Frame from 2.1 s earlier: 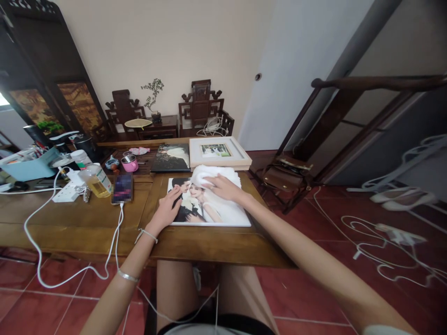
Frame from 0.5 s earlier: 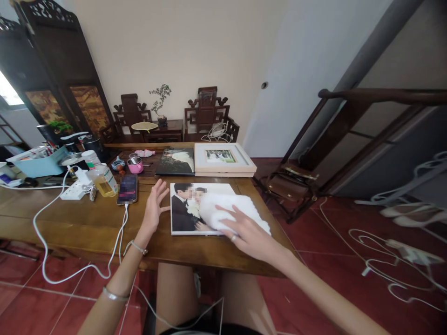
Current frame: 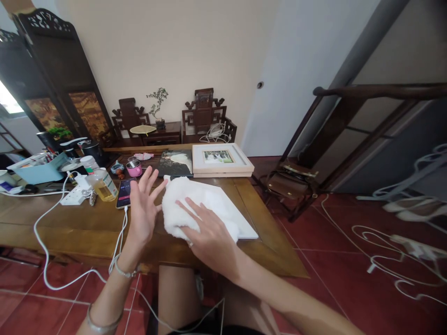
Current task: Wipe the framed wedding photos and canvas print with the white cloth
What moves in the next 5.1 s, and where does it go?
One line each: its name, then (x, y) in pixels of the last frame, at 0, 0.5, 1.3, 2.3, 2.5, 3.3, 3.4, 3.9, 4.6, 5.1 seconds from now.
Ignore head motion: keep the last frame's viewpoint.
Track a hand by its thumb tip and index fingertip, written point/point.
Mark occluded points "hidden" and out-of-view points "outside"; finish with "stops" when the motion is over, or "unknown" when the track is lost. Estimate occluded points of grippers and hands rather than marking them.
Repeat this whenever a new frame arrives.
white cloth: (198, 208) (258, 153) (284, 173) (243, 205) (240, 204) (226, 187) (230, 197) (229, 194) (240, 222) (224, 183)
wedding photo panel with yellow stand: (211, 208) (219, 183) (201, 203) stops
left hand: (129, 177)/(153, 163) (196, 213)/(195, 211) (165, 193)/(166, 199) (184, 201)/(169, 202) (183, 203)/(168, 202) (182, 203)/(181, 192) (181, 202)/(180, 192) (179, 201)/(180, 192) stops
right hand: (186, 232)/(172, 231) (237, 168)/(243, 168) (276, 189)/(280, 185) (244, 224)/(224, 219) (243, 225)/(222, 219) (230, 202)/(212, 197) (238, 215)/(215, 212) (236, 208)/(215, 204) (260, 245)/(229, 242) (228, 190)/(212, 186)

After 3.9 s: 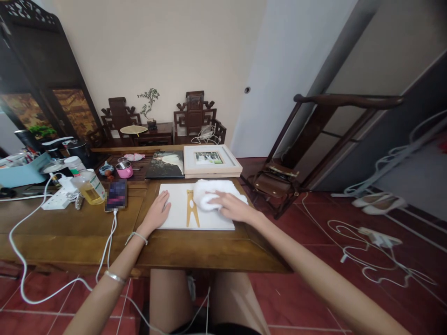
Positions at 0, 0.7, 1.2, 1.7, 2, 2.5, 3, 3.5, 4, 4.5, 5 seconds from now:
white cloth: (218, 195) (229, 222) (214, 184) (225, 216) (209, 185) (211, 223) (199, 201) (197, 193) (203, 221) (195, 189) (197, 213)
right hand: (225, 208)/(205, 205) (247, 243)/(218, 242) (217, 191)/(202, 187) (239, 235)/(214, 229) (206, 198)/(192, 191) (217, 246)/(193, 245) (196, 219)/(181, 214) (195, 207)/(181, 203) (204, 241)/(188, 243) (184, 201)/(175, 196) (202, 231)/(184, 233)

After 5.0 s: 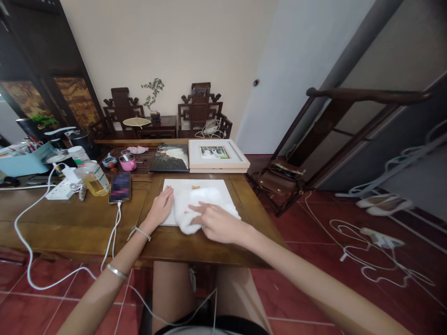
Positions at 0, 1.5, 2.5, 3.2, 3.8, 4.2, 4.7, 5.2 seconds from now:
white cloth: (203, 207) (222, 184) (219, 181) (223, 196) (223, 223) (209, 182) (213, 226) (201, 185)
right hand: (208, 226)/(189, 227) (227, 198)/(206, 194) (224, 191)/(207, 189) (229, 204)/(210, 199) (234, 249)/(209, 248) (203, 193)/(189, 186) (215, 253)/(196, 252) (193, 199)/(182, 195)

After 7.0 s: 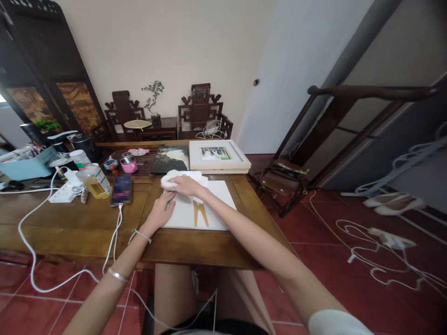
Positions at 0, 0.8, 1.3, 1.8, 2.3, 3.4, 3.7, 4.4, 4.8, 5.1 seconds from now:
white cloth: (184, 181) (231, 199) (231, 198) (222, 189) (227, 218) (210, 207) (205, 184) (204, 183) (205, 218) (203, 196)
right hand: (175, 187)/(165, 186) (244, 212)/(221, 207) (242, 213)/(220, 211) (228, 198)/(209, 196) (240, 241)/(213, 240) (214, 226)/(194, 224) (199, 196)/(187, 193) (195, 195)/(184, 190) (205, 243)/(188, 243) (202, 209)/(187, 207)

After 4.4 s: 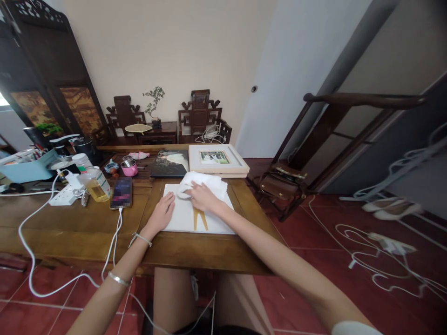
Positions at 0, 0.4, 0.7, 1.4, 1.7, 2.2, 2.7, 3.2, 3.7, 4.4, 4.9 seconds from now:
white cloth: (203, 187) (204, 221) (203, 200) (208, 209) (187, 186) (219, 186) (230, 209) (226, 194) (226, 198) (242, 225) (209, 194)
right hand: (194, 198)/(184, 193) (205, 246)/(188, 246) (202, 213)/(187, 210) (209, 226)/(192, 223) (179, 190)/(170, 192) (218, 194)/(204, 194) (243, 227)/(223, 223) (225, 206)/(216, 206) (227, 209)/(219, 210) (249, 247)/(244, 250) (199, 205)/(192, 205)

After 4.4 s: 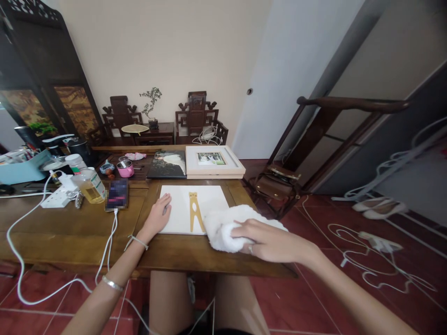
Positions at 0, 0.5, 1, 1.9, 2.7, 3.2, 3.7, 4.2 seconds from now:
white cloth: (239, 227) (205, 196) (207, 208) (200, 197) (203, 204) (188, 185) (237, 228) (217, 186)
right hand: (245, 249)/(240, 252) (196, 207)/(189, 206) (204, 223)/(194, 222) (191, 209)/(184, 205) (198, 214)/(190, 213) (178, 187)/(174, 185) (240, 246)/(231, 248) (212, 192)/(207, 194)

